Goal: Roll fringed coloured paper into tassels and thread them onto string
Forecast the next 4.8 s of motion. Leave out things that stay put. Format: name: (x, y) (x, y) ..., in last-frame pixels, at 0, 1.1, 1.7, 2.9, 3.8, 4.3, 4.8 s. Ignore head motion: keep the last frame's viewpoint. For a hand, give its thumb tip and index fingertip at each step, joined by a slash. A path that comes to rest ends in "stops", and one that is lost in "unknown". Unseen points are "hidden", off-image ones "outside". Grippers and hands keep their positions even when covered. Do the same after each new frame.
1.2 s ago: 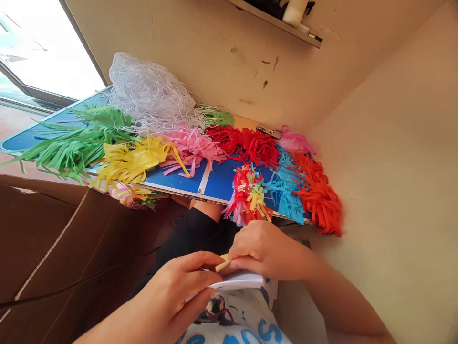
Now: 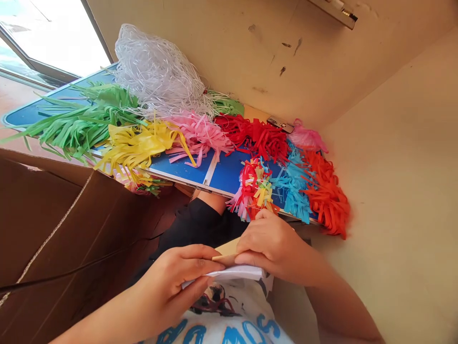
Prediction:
tan folded paper sheet: (229, 252) (228, 255) (221, 247) (219, 241) hidden hidden hidden
white packet printed with tassels: (235, 274) (241, 278) (234, 269) (229, 264) (227, 256) (238, 246) (250, 246)
left hand: (207, 275)/(230, 269) (218, 283)/(241, 281) (217, 269)/(239, 269) (215, 256)/(233, 258) (221, 250)/(227, 258) (226, 246)/(214, 259) (236, 254)/(224, 263)
right hand: (234, 258)/(238, 256) (228, 257)/(231, 260) (227, 246)/(220, 246) (223, 238)/(219, 239) (236, 242)/(255, 196) (283, 256)/(302, 228) (242, 254)/(237, 254)

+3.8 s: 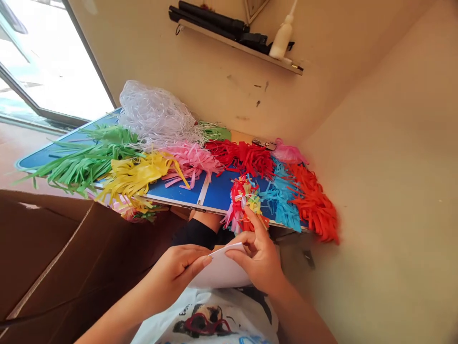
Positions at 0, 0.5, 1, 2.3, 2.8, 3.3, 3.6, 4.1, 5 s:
tan folded paper sheet: hidden hidden hidden hidden (187, 252) (206, 262) (224, 259) (232, 263) (224, 272)
white packet printed with tassels: (222, 269) (225, 254) (238, 255) (216, 256) (284, 185) (232, 180) stops
left hand: (214, 259)/(220, 268) (217, 254)/(209, 270) (227, 261)/(218, 274) (188, 242)/(178, 253) (167, 234)/(166, 233) (185, 239)/(183, 218) (199, 249)/(201, 250) (206, 256)/(209, 252) (219, 268)/(223, 262)
right hand: (227, 251)/(241, 209) (263, 256)/(277, 230) (232, 261)/(229, 263) (263, 263)/(272, 245) (308, 219)/(308, 214) (229, 250)/(229, 228) (250, 251)/(249, 244) (260, 248)/(258, 257) (242, 263)/(242, 271)

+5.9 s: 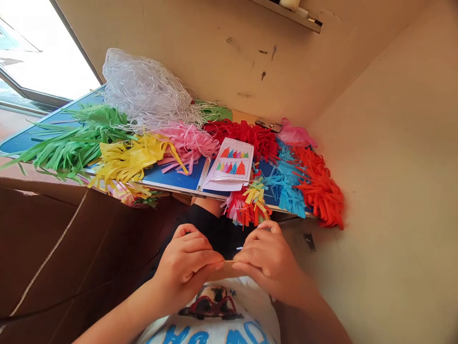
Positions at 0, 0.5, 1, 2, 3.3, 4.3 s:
tan folded paper sheet: (226, 270) (223, 273) (225, 269) (231, 270) (229, 277) (150, 155)
left hand: (218, 258)/(224, 263) (210, 251)/(208, 263) (207, 260)/(215, 259) (222, 259)/(228, 257) (214, 253)/(217, 259) (134, 150)/(109, 147)
right hand: (236, 259)/(238, 264) (254, 251)/(258, 264) (238, 258)/(235, 265) (231, 257)/(227, 265) (248, 243)/(241, 247) (237, 193)/(256, 174)

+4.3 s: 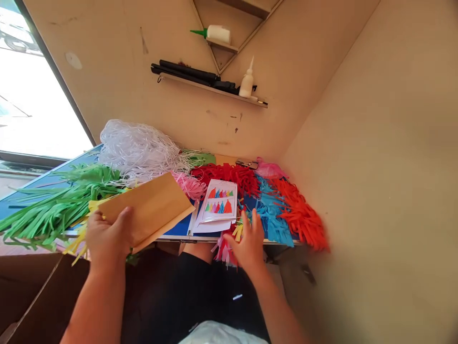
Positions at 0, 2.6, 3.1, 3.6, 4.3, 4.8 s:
tan folded paper sheet: (147, 210) (167, 213) stops
white packet printed with tassels: (218, 204) (259, 292) (236, 247) (215, 273) (237, 276) (237, 276)
multicoloured tassel bundle: (230, 243) hidden hidden (224, 252) hidden hidden
left hand: (135, 209)/(109, 208) (228, 267)/(231, 258) (221, 282)/(215, 259) (215, 273)/(205, 259) (217, 265)/(219, 269) (215, 294)/(213, 296)

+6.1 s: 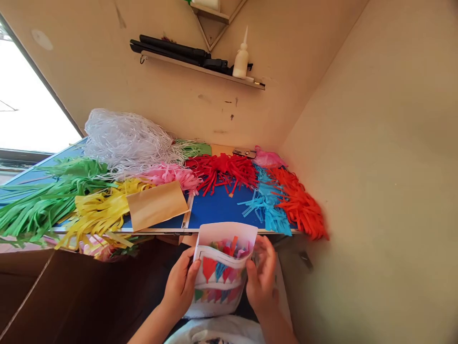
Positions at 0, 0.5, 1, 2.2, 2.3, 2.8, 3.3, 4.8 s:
multicoloured tassel bundle: (230, 248) (227, 257) (220, 254) (227, 251) (227, 250) (222, 257) (223, 254) (223, 258)
left hand: (197, 261)/(203, 255) (194, 272)/(198, 262) (192, 262)/(193, 250) (190, 266)/(186, 248) (190, 266)/(189, 248) (190, 254)/(193, 252) (193, 251)/(201, 242) (195, 251)/(203, 249)
right hand: (255, 265)/(263, 242) (252, 265)/(255, 243) (246, 266)/(255, 248) (243, 270)/(255, 253) (244, 269)/(255, 250) (241, 265)/(244, 255) (243, 259)/(241, 244) (239, 244)/(231, 244)

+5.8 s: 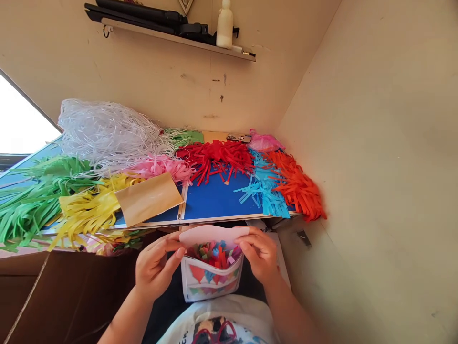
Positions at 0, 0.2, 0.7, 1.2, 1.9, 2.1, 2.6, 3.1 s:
white packet printed with tassels: (212, 264) (213, 261) (214, 264) (214, 269) (215, 269) (215, 269) (218, 271) (216, 276)
multicoloured tassel bundle: (215, 254) (216, 252) (216, 254) (218, 263) (216, 257) (216, 264) (220, 282) (221, 288)
left hand: (182, 249)/(186, 251) (180, 249)/(194, 239) (182, 247)/(190, 244) (179, 261)/(186, 262) (184, 257)/(193, 251) (183, 265)/(193, 260) (203, 275)/(201, 256) (203, 284)/(205, 260)
right hand: (242, 242)/(235, 245) (245, 242)/(233, 236) (258, 240)/(237, 237) (255, 250)/(238, 248) (238, 238)/(233, 244) (241, 248)/(230, 248) (237, 266)/(233, 246) (231, 269)/(229, 257)

